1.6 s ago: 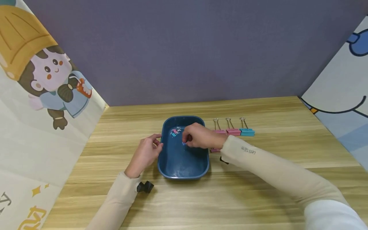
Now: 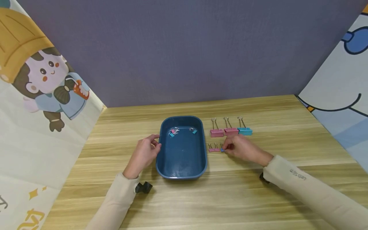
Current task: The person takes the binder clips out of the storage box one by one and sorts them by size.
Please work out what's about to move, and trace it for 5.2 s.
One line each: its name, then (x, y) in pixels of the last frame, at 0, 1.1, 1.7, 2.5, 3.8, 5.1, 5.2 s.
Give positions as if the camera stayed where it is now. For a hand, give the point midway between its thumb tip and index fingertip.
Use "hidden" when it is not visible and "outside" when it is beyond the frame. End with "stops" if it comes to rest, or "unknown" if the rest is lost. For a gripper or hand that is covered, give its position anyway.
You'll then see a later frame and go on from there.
small teal binder clip: (194, 131) hidden hidden hidden hidden (209, 133) (214, 134)
right hand: (226, 152) (194, 139) (192, 135) (191, 136) (187, 143) (211, 134) (216, 135)

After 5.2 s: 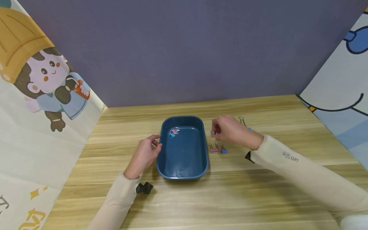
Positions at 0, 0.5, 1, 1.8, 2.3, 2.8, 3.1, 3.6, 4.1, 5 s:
small teal binder clip: (215, 134) (234, 142) (233, 146) (231, 148) (229, 149) (230, 149) (230, 149) hidden hidden hidden
right hand: (217, 135) (239, 144) (239, 148) (233, 149) (233, 149) (214, 132) (201, 129) (187, 126) (179, 129) (176, 139)

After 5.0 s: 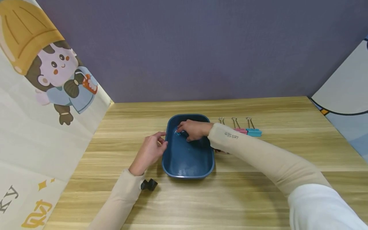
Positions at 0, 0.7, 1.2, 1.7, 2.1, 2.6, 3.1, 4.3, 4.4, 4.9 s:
small pink binder clip: hidden (187, 134) (187, 135) (188, 135) (188, 135) (188, 135) (188, 135) (208, 131) (211, 133) (225, 134)
right hand: (182, 137) (191, 138) (191, 138) (190, 137) (190, 138) (194, 138) (195, 138) (209, 134) (212, 135) (228, 136)

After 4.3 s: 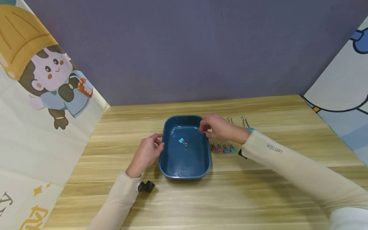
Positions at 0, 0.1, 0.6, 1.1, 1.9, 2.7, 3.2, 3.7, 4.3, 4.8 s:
small pink binder clip: (204, 131) (206, 132) (220, 134) (236, 140) (243, 151) (241, 149) (242, 149) hidden hidden hidden
right hand: (205, 134) (207, 135) (223, 136) (238, 144) (246, 153) (241, 149) (220, 137) (197, 139) (189, 143) (185, 144)

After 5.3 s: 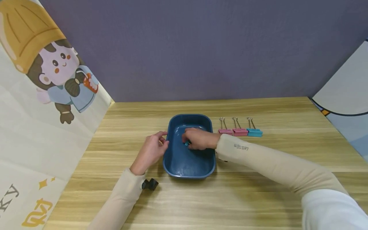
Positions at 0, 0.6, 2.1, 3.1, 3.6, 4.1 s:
small teal binder clip: (187, 144) (189, 145) (190, 148) (204, 135) (223, 132) (247, 144)
right hand: (187, 147) (190, 147) (194, 149) (203, 139) (221, 135) (248, 145)

